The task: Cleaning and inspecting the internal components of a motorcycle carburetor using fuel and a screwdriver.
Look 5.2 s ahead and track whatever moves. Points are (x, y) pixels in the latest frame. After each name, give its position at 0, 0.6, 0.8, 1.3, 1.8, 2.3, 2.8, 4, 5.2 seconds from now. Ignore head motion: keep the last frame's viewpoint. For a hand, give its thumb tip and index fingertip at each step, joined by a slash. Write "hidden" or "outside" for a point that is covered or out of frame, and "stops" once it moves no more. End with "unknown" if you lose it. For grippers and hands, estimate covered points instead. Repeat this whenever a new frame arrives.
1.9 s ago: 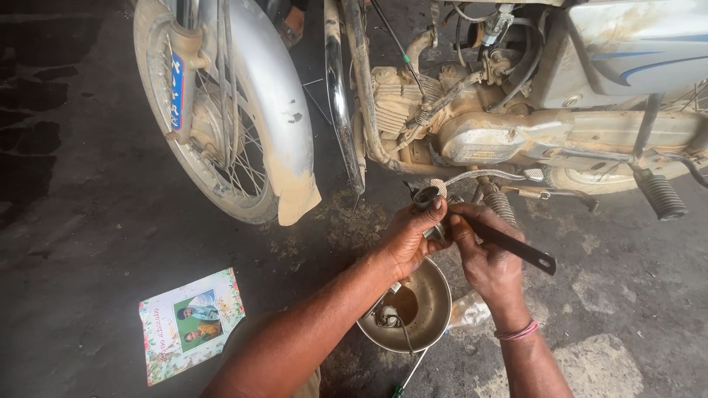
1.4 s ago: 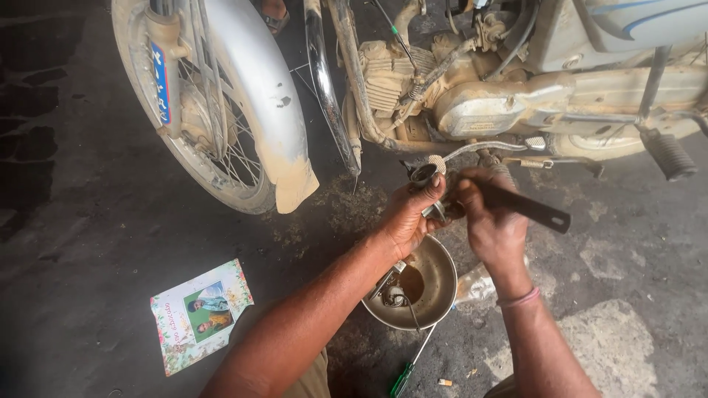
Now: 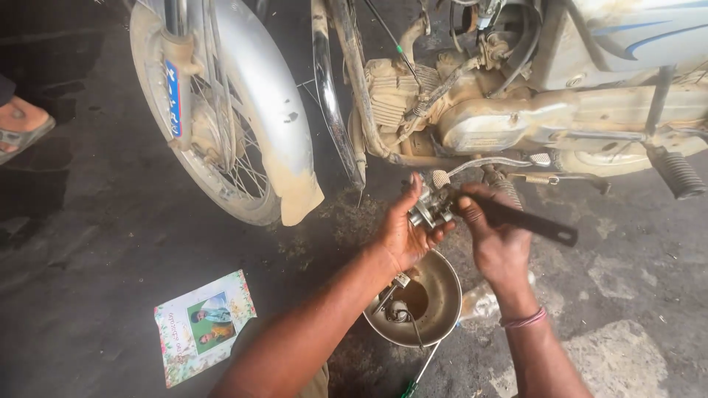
metal carburetor body: (433, 207) (437, 214) (429, 211) (431, 206) (430, 202) (424, 196) (432, 198) (421, 197) (436, 208)
flat steel ruler: (523, 220) (521, 229) (499, 233) (503, 222) (514, 217) (503, 219) (468, 246) (509, 232) (501, 236)
left hand: (412, 178)/(443, 195) (422, 182)/(447, 197) (428, 189)/(444, 206) (427, 187)/(443, 195) (408, 182)/(421, 183) (407, 181)/(421, 181) (426, 193)/(437, 195) (419, 192)/(432, 193) (440, 238)/(430, 197)
right hand: (466, 204)/(468, 190) (460, 217)/(457, 204) (447, 221)/(443, 215) (453, 220)/(452, 210) (453, 211)/(449, 201) (447, 207)/(452, 191) (457, 206)/(456, 196) (464, 210)/(461, 200) (462, 215)/(463, 207)

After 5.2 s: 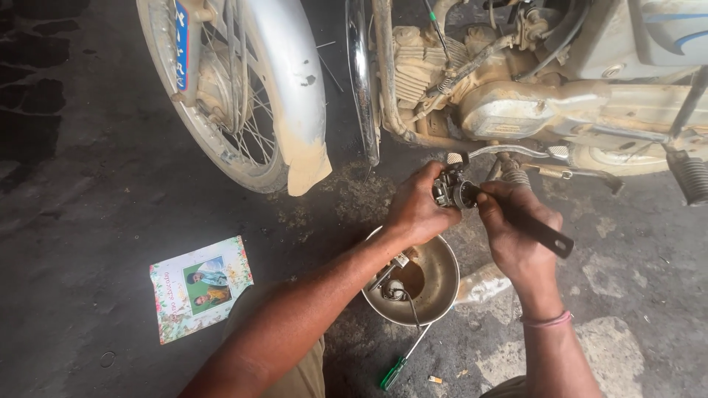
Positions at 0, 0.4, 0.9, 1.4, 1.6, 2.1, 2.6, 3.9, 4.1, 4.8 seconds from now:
metal carburetor body: (454, 187) (458, 192) (453, 185) (450, 184) (444, 181) (441, 183) (435, 218) (421, 203) (422, 210) (422, 212)
flat steel ruler: (524, 222) (528, 227) (471, 237) (483, 237) (477, 231) (511, 219) (485, 332) stops
small dark-handled paintbrush: (388, 272) (388, 272) hidden hidden hidden hidden hidden hidden hidden (433, 272)
left hand: (454, 219)/(448, 175) (452, 215)/(446, 174) (452, 198)/(443, 179) (456, 194)/(440, 164) (451, 191)/(438, 167) (462, 198)/(435, 168) (430, 185)/(441, 203) (419, 190)/(423, 192) (423, 198)/(423, 198) (415, 196)/(419, 197)
right hand: (484, 196)/(486, 188) (477, 202)/(480, 191) (459, 199)/(456, 195) (464, 197)/(463, 191) (455, 199)/(457, 189) (467, 192)/(467, 190) (473, 299)/(476, 281) unknown

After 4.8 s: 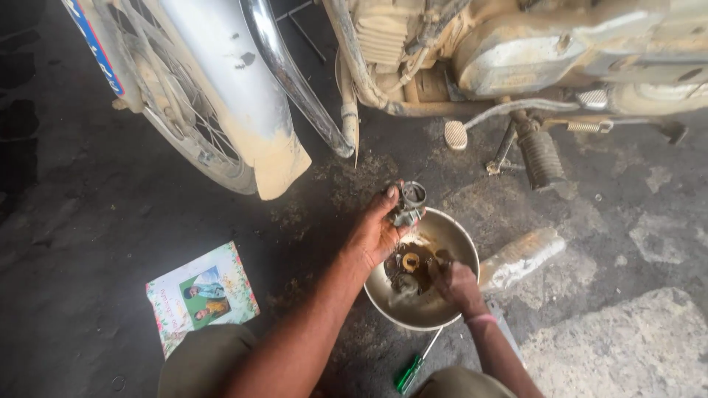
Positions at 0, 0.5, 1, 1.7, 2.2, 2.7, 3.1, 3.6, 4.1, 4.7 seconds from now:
metal carburetor body: (408, 206) (409, 223) (420, 250) (428, 259) (435, 264) (408, 256) (406, 247) (427, 243) (418, 215) (408, 227)
small dark-handled paintbrush: (436, 265) (483, 241) (512, 242) (507, 251) (511, 267) (447, 249) (417, 274) stops
left hand: (395, 190)/(404, 186) (417, 209)/(409, 205) (427, 225)/(420, 225) (423, 234)/(422, 228) (441, 240)/(443, 238) (396, 222)/(416, 237) (386, 208)/(410, 226) (422, 204)/(439, 229) (419, 185)/(408, 215) (414, 201)/(418, 217)
right hand: (434, 263)/(435, 261) (469, 224)/(453, 227) (484, 223)/(477, 222) (479, 228)/(471, 221) (479, 244)/(474, 237) (446, 258)/(450, 257) (426, 254)/(434, 256) (450, 242)/(439, 230) (439, 219)/(436, 245) (441, 242)/(435, 242)

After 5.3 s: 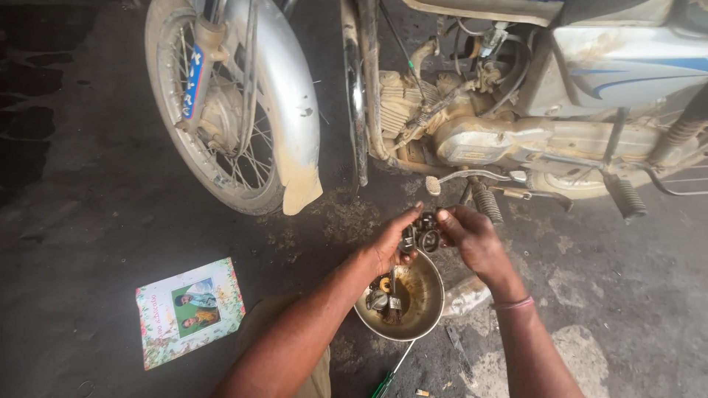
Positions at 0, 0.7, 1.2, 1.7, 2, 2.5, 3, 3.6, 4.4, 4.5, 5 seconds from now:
metal carburetor body: (423, 233) (435, 242) (421, 255) (414, 223) (415, 230) (411, 235) (393, 229) (415, 228) (406, 233) (411, 231) (402, 219)
left hand: (416, 206)/(425, 230) (444, 226)/(442, 222) (420, 228)/(420, 234) (410, 203)/(409, 224) (415, 203)/(410, 220) (409, 214)/(402, 229) (388, 213)/(388, 225) (409, 208)/(416, 209) (421, 214)/(419, 220) (419, 215)/(419, 220) (405, 202)/(407, 201)
right hand: (447, 220)/(441, 229) (435, 263)/(428, 268) (430, 270)/(429, 277) (436, 236)/(440, 240) (429, 238)/(424, 245) (426, 243)/(428, 251) (420, 240)/(425, 246) (445, 230)/(436, 230) (423, 243)/(423, 240) (418, 248)/(417, 245) (451, 243)/(445, 241)

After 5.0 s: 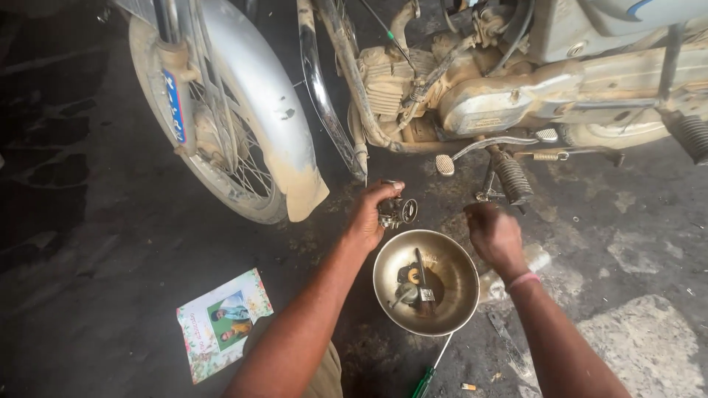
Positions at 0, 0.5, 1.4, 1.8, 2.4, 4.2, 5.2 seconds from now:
metal carburetor body: (397, 211) (404, 233) (415, 228) (408, 225) (411, 228) hidden (422, 233)
left hand: (398, 193)/(401, 191) (406, 206)/(411, 207) (408, 202)/(425, 227) (396, 201)/(413, 206) (394, 194)/(426, 213) unknown
right hand: (463, 226)/(458, 224) (427, 275)/(436, 277) (428, 237)/(436, 206) (415, 234)/(425, 209) (427, 218)/(428, 211) (389, 311)/(379, 308) (409, 294)/(410, 266)

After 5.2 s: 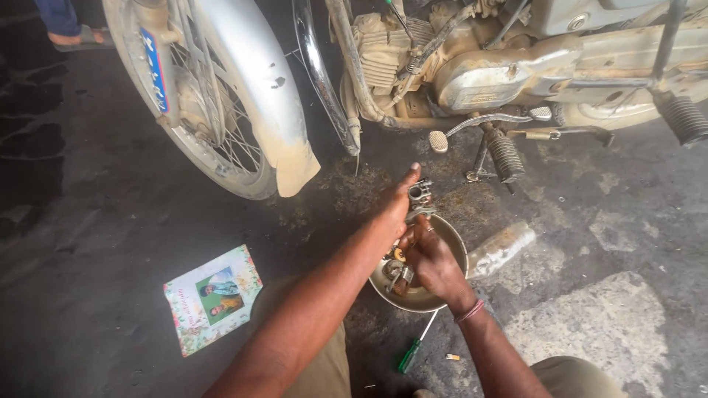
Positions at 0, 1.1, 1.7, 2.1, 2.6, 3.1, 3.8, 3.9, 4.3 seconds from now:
metal carburetor body: (420, 201) (437, 170) (462, 178) (432, 168) (436, 191) (446, 185) (447, 182) (444, 194) (448, 187)
left hand: (414, 166)/(422, 187) (437, 139)/(440, 156) (465, 134)/(461, 157) (422, 126)/(437, 148) (433, 161)/(434, 182) (439, 154)/(445, 170) (441, 151)/(442, 170) (444, 161)/(441, 177) (446, 184)/(433, 176)
right hand: (407, 260)/(408, 233) (426, 229)/(422, 218) (448, 243)/(444, 222) (487, 252)/(482, 225) (435, 248)/(482, 183) (448, 246)/(497, 184) (439, 238)/(482, 182) (438, 219)/(475, 176) (457, 206)/(484, 187)

